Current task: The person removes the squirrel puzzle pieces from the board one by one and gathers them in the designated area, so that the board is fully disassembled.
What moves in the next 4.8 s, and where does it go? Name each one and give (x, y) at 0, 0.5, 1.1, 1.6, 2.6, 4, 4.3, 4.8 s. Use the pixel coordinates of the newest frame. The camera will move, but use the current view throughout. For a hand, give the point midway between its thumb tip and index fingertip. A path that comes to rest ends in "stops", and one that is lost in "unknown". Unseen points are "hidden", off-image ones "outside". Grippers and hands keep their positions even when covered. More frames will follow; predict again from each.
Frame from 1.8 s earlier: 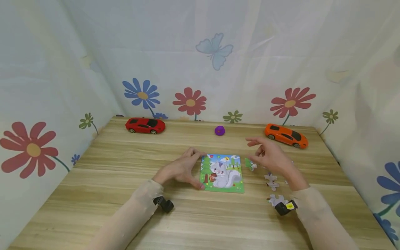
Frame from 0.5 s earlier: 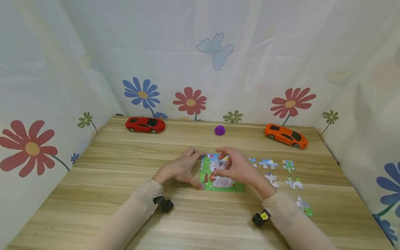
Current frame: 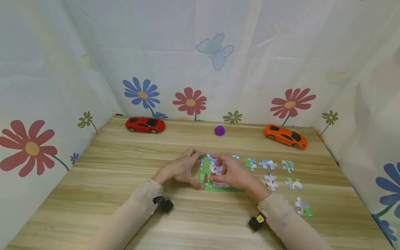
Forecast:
puzzle piece with green tree and squirrel face: (209, 171) (209, 171) (210, 170) (210, 170) (211, 168) (245, 145) (253, 152) (255, 166)
right hand: (206, 166) (207, 172) (207, 172) (206, 171) (207, 170) (241, 147) (248, 153) (250, 168)

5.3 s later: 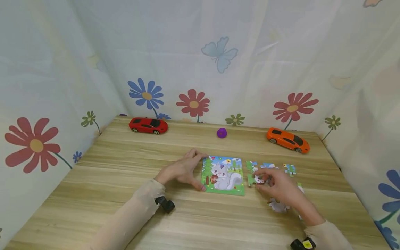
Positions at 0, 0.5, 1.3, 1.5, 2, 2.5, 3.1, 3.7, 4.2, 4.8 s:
right hand: (249, 179) (248, 181) (249, 181) (250, 178) (245, 166) (225, 159) (214, 159) (209, 171) (208, 177) (208, 181)

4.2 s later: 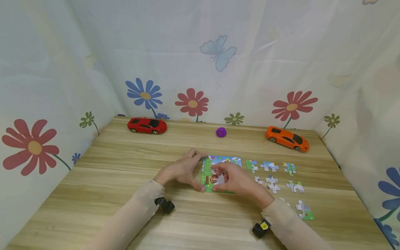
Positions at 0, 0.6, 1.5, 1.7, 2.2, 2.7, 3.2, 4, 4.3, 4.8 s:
corner puzzle piece with grass and acorn: (209, 184) (209, 184) (211, 182) (210, 182) (211, 182) (222, 167) (251, 163) (255, 193) (255, 199) (256, 200)
right hand: (207, 178) (207, 181) (207, 180) (207, 180) (207, 179) (219, 165) (246, 162) (250, 192) (250, 197) (249, 197)

